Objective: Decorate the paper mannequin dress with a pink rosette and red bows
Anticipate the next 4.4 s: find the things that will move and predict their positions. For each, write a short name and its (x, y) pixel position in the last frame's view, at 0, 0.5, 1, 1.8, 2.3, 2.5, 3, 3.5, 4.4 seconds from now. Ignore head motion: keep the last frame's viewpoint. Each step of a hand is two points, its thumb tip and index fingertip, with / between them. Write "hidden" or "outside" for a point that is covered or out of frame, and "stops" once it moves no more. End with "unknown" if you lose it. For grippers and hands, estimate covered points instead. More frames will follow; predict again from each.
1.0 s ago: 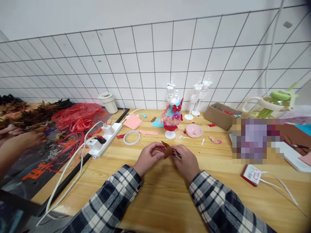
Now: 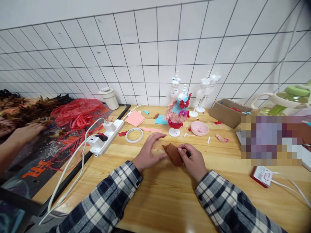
folded brown paper sheet: (173, 154) (166, 149) (163, 150) (168, 151) (169, 171) (165, 170) (163, 174) (160, 153) (163, 158)
small dark thread snips: (186, 151) (185, 150) (182, 152) (182, 149) (179, 162) (179, 166) (187, 153) (183, 155) (177, 156)
left hand: (168, 154)/(166, 140) (163, 144)/(162, 142) (156, 137)/(152, 137) (155, 138)/(152, 136) (166, 163)/(169, 143) (170, 176)/(174, 159) (169, 169)/(168, 165) (161, 144)/(163, 144) (165, 151)/(167, 147)
right hand: (178, 149)/(178, 152) (176, 151)/(177, 141) (172, 155)/(173, 154) (176, 153)/(171, 149) (171, 170)/(173, 169) (171, 175)/(179, 174) (179, 158)/(178, 156) (181, 146)/(179, 155) (177, 149)/(177, 162)

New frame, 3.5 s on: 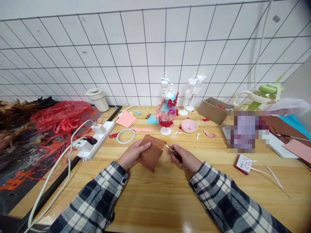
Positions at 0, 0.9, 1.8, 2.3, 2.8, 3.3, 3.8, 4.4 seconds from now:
folded brown paper sheet: (151, 152) (154, 157) (156, 157) (157, 156) (158, 158) (159, 160) (159, 160) (160, 163)
small dark thread snips: (174, 153) (168, 154) (168, 154) (167, 153) (167, 153) (166, 154) stops
left hand: (152, 144)/(155, 143) (156, 150)/(159, 146) (158, 152)/(161, 146) (160, 153)/(162, 147) (162, 154)/(163, 148) (163, 155)/(164, 149) (164, 155)/(165, 149) (164, 157)/(165, 152)
right hand: (171, 144)/(170, 153) (168, 147)/(169, 160) (169, 148)/(169, 159) (169, 148)/(170, 160) (169, 149)/(171, 159) (169, 149)/(169, 159) stops

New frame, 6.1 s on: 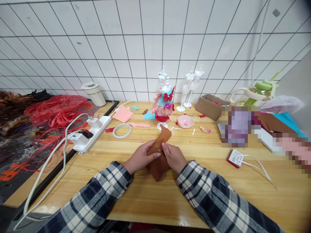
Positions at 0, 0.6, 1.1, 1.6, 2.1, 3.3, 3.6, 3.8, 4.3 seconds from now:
folded brown paper sheet: (157, 162) (159, 165) (159, 170) (156, 166) (120, 143) stops
small brown paper piece: hidden hidden hidden (173, 141) (184, 136) (158, 143) (162, 141) (162, 134) (150, 133)
small dark thread snips: (161, 151) (161, 150) (161, 151) (161, 149) (171, 144) (169, 146) (172, 140) (175, 136) (173, 139)
left hand: (163, 153)/(164, 140) (161, 152)/(162, 140) (162, 154)/(164, 142) (159, 151)/(161, 139) (131, 136)/(130, 127) (128, 135)/(128, 131) (156, 136)/(152, 142) (157, 135)/(155, 150) (156, 137)/(156, 135)
right hand: (162, 143)/(163, 154) (162, 143)/(161, 153) (163, 144)/(160, 153) (166, 142)/(164, 153) (166, 143)/(167, 144) (165, 146)/(163, 142) (170, 143)/(171, 142) (169, 140)/(170, 141) (164, 140)/(167, 136)

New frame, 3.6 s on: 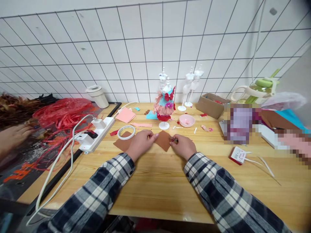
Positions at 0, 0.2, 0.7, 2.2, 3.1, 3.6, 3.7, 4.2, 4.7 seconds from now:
small brown paper piece: (163, 140) (164, 133) (152, 132) (146, 129) stops
small dark thread snips: (173, 139) (176, 135) (174, 138) (161, 152) (191, 125) (199, 121) (197, 125) (183, 132) (192, 121)
pink plastic dish: (187, 120) (187, 120) (187, 120) (187, 120) (186, 120) (195, 118) stops
left hand: (158, 136)/(154, 141) (158, 134)/(157, 149) (157, 137)/(158, 134) (153, 136)/(151, 135) (155, 138)/(154, 132) (155, 137)/(154, 136) (155, 137)/(154, 136) (155, 137)/(154, 135) (155, 137)/(153, 138)
right hand: (172, 143)/(173, 142) (171, 139)/(172, 140) (166, 139)/(169, 135) (160, 145)/(155, 154) (190, 128)/(191, 124) (198, 124)/(201, 119) (198, 129)/(199, 125) (181, 133)/(177, 133) (190, 123)/(187, 120)

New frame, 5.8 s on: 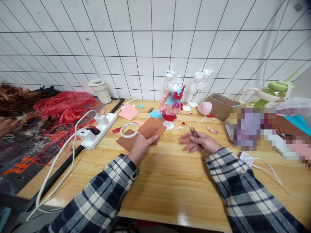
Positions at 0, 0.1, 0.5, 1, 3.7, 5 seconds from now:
small brown paper piece: (152, 129) (151, 129) (149, 129) (144, 129) (146, 130) (153, 132)
small dark thread snips: (195, 134) (186, 139) (186, 142) hidden hidden (161, 145)
left hand: (160, 136)/(159, 131) (159, 136)/(158, 130) (156, 135)/(156, 134) (153, 132)/(149, 130) (153, 134)/(151, 129) (159, 141)/(158, 137)
right hand: (189, 136)/(185, 136) (181, 146)/(180, 147) (177, 147)/(177, 149) (211, 111)/(210, 111) (181, 128)/(175, 133) (163, 143)/(161, 152)

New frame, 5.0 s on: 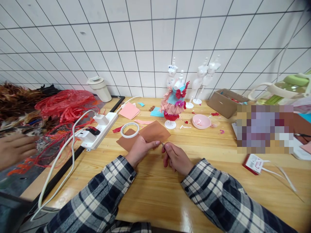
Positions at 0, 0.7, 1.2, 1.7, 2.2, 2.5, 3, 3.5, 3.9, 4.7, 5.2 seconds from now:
small brown paper piece: (155, 133) (155, 131) (156, 133) (157, 134) (158, 135) (158, 135) (158, 135) (157, 134) (158, 134) (157, 133) (161, 136)
left hand: (161, 143)/(160, 138) (162, 142)/(160, 138) (164, 145)/(159, 144) (164, 146)/(161, 144) (166, 147)/(163, 141) (166, 147)/(164, 139) (166, 148)/(163, 138) (163, 143)/(161, 135) (163, 143)/(161, 131) (163, 142)/(161, 137) (167, 146)/(162, 128)

